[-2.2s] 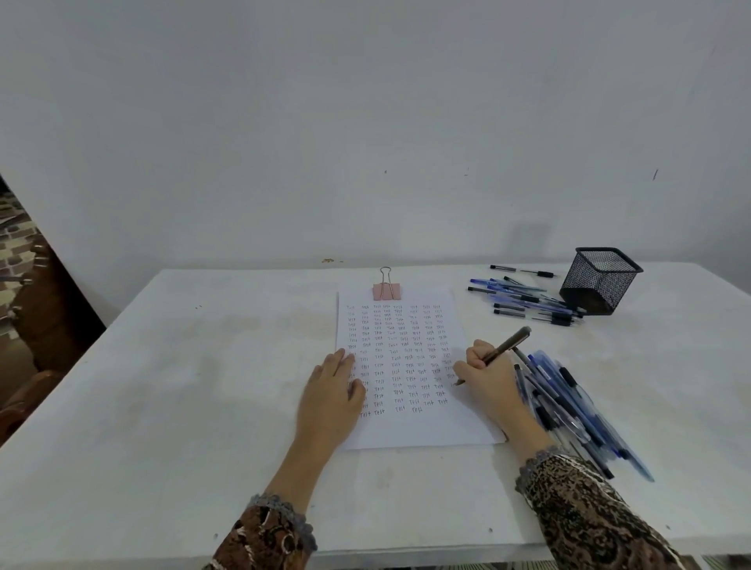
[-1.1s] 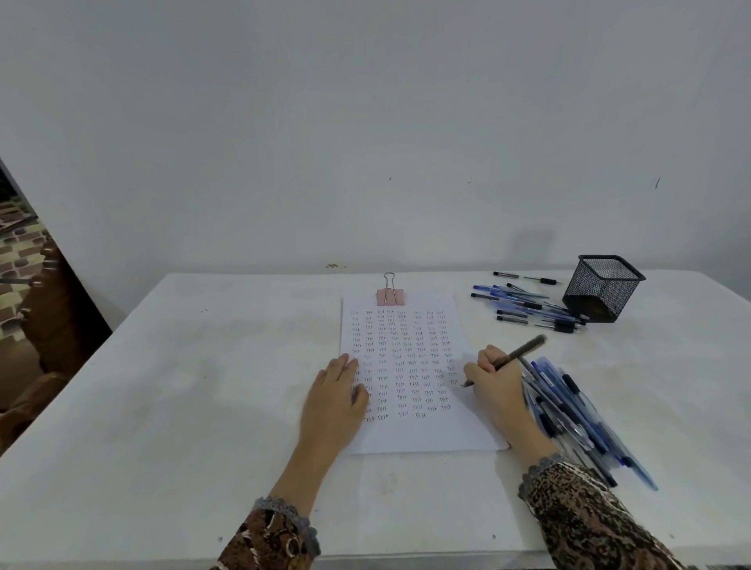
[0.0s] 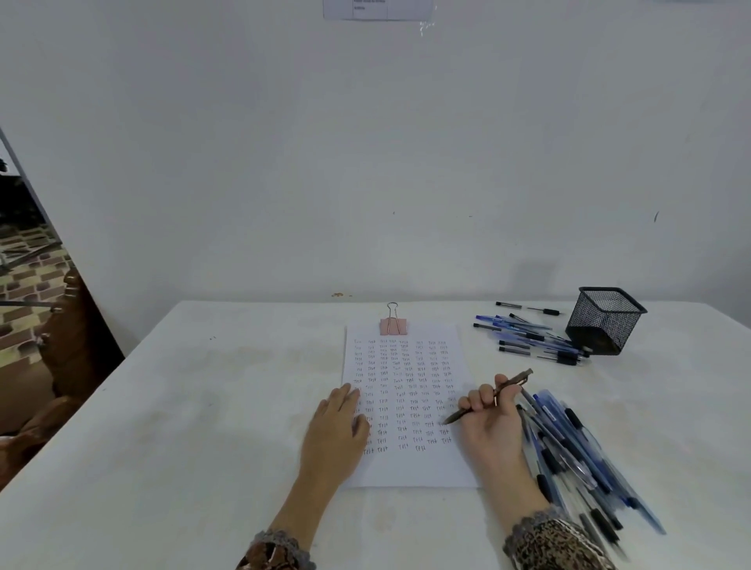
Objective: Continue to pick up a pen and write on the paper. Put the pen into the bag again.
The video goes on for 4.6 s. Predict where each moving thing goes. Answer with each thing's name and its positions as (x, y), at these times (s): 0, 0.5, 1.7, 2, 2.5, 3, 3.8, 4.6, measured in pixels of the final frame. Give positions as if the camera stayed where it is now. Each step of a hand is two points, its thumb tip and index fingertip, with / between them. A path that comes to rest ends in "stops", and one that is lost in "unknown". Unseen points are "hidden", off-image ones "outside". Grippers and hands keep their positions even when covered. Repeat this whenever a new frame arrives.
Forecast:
dark brown pen: (488, 397) (481, 395) outside outside outside hidden hidden hidden
left hand: (359, 407)/(355, 378) (357, 409)/(359, 390) outside outside outside outside outside/(555, 548) (345, 389)/(353, 363)
right hand: (511, 379)/(496, 380) (489, 374)/(479, 359) outside outside outside outside (540, 562)/(531, 562) (442, 373)/(433, 371)

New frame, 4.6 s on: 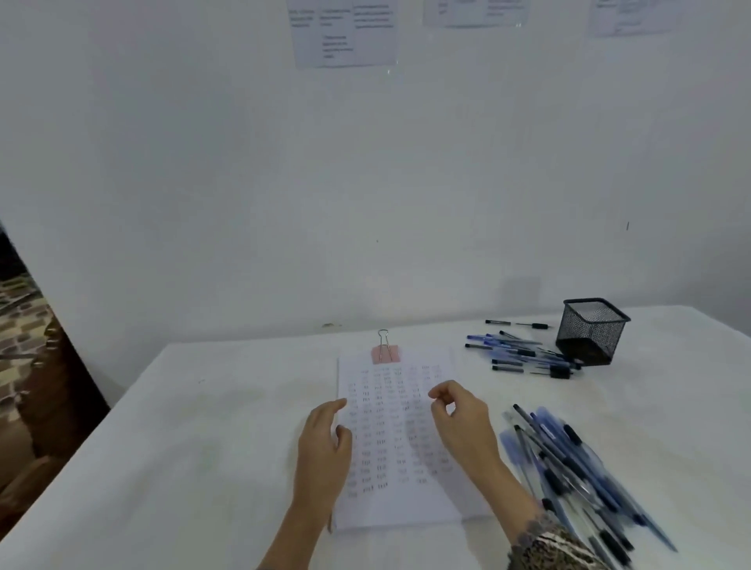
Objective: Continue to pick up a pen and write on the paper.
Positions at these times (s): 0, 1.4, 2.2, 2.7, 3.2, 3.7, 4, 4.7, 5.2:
clear pen with black grip: (532, 373) (496, 382) (498, 411) (496, 425) (499, 423) (502, 424) (502, 424) (512, 411) (562, 421)
right hand: (437, 399)/(428, 398) (540, 342)/(509, 349) (461, 417)/(479, 418) (467, 441)/(493, 431) (468, 440)/(496, 436) (473, 439)/(497, 434) (474, 438)/(497, 433) (516, 386)/(504, 377) (563, 418)/(556, 418)

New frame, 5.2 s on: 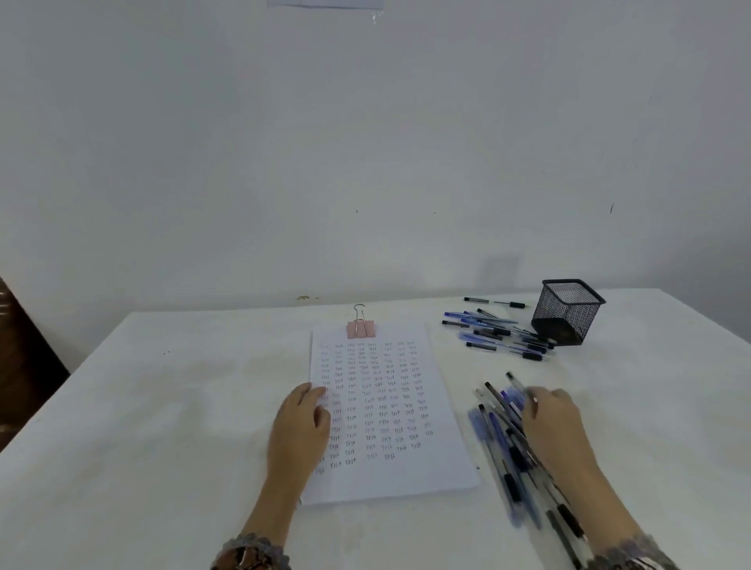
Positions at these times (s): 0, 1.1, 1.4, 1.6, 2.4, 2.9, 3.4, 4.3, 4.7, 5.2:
clear pen with black grip: (505, 350) (509, 329) (470, 388) (464, 410) (470, 407) (467, 406) (462, 405) (479, 389) (466, 387) (477, 388)
right hand: (533, 397)/(526, 397) (547, 272)/(519, 318) (528, 355)/(486, 362) (465, 375)/(431, 374) (437, 432)/(458, 427) (437, 431)/(458, 427) (438, 427)/(453, 426) (463, 371)/(459, 408) (466, 369)/(447, 365) (474, 369)/(457, 366)

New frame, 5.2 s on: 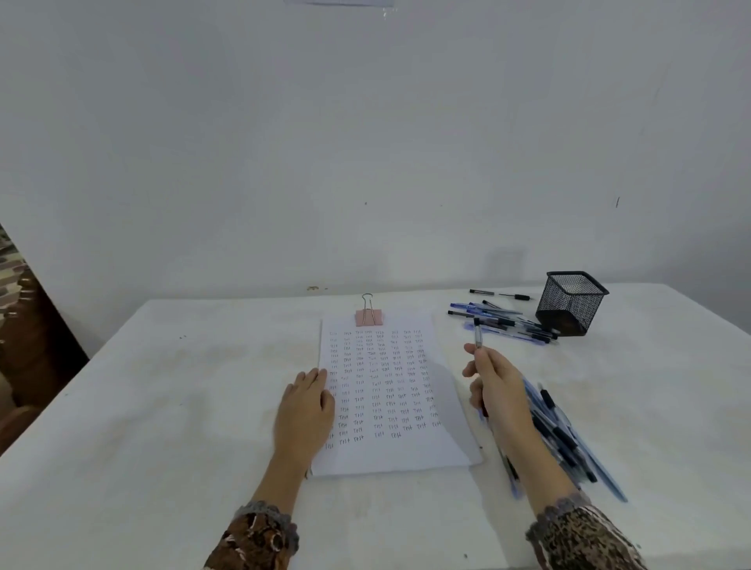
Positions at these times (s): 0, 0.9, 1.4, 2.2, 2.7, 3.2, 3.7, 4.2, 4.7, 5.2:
blue capped pen: (505, 334) (505, 334) (500, 339) (397, 394) (402, 359) (381, 382) (407, 353) (485, 397) (474, 394) (479, 393)
left hand: (322, 386)/(320, 363) (322, 387)/(320, 365) (326, 385)/(322, 365) (358, 397)/(362, 380) (354, 383)/(356, 383) (342, 386)/(351, 382) (344, 377)/(347, 358) (330, 386)/(318, 359) stops
right hand: (477, 352)/(461, 350) (515, 330)/(504, 331) (480, 331)/(487, 333) (362, 397)/(374, 387) (420, 346)/(423, 346) (395, 381)/(399, 376) (426, 359)/(428, 364) (434, 406)/(454, 405) (439, 418)/(462, 415) (444, 417)/(466, 416)

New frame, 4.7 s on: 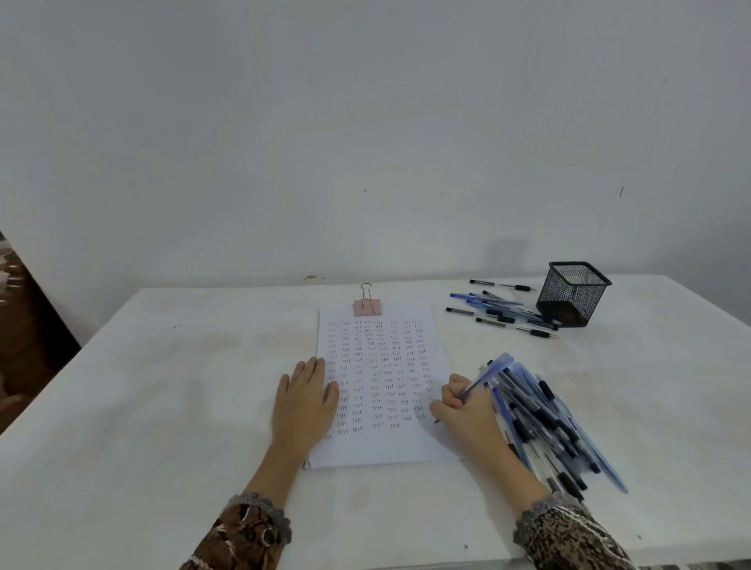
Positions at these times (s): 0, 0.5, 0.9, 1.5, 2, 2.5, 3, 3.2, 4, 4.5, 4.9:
blue capped pen: (475, 385) (480, 384) (476, 385) (480, 382) (504, 381) (404, 374) (431, 344) (421, 344) (400, 380) (490, 362) (544, 403)
left hand: (330, 378)/(318, 351) (329, 377)/(318, 350) (329, 378)/(318, 351) (329, 379)/(318, 352) (331, 378)/(318, 351) (382, 396)/(381, 361) (360, 376)/(361, 369) (363, 382)/(367, 379) (367, 390)/(374, 386) (345, 382)/(346, 361) (342, 379)/(336, 352)
right hand: (439, 410)/(463, 407) (444, 409)/(466, 407) (442, 407)/(465, 409) (447, 406)/(468, 408) (477, 361)/(479, 392) (380, 381)/(385, 391) (413, 336)/(408, 350) (431, 331)/(427, 336) (374, 390)/(376, 384) (509, 365)/(499, 358) (559, 418)/(548, 407)

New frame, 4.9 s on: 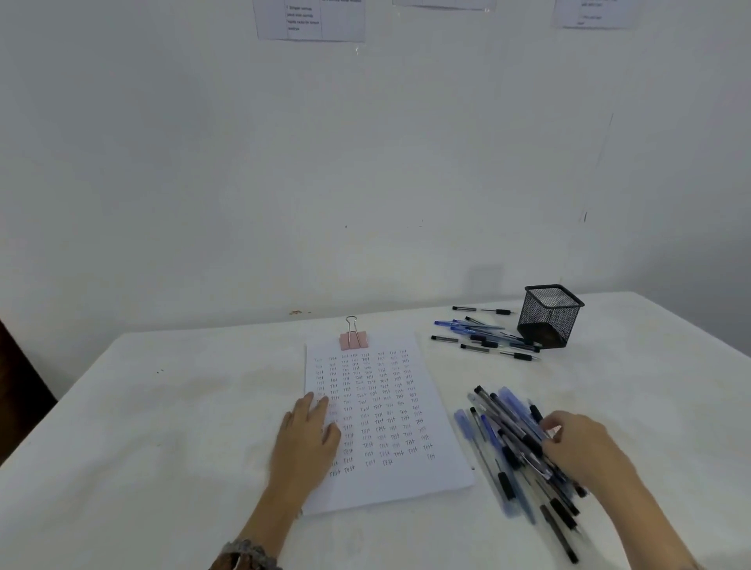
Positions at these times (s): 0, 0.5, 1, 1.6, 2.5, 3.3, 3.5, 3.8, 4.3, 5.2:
clear pen with black grip: (496, 351) (496, 351) (493, 351) (408, 371) (467, 382) (484, 351) (453, 324) (442, 327) (431, 326) (431, 326)
left hand: (331, 416)/(324, 389) (329, 422)/(323, 388) (334, 420)/(324, 395) (343, 417)/(345, 396) (331, 415)/(318, 390) (309, 425)/(301, 386) (310, 422)/(302, 383) (317, 433)/(310, 426) (314, 425)/(306, 418) (312, 418)/(304, 423)
right hand: (546, 441)/(536, 431) (504, 346)/(505, 354) (473, 345)/(471, 341) (369, 373)/(369, 375) (503, 373)/(448, 363) (453, 339)/(463, 339) (421, 322)/(426, 319) (411, 339)/(432, 328) (406, 346)/(423, 337) (409, 342)/(425, 337)

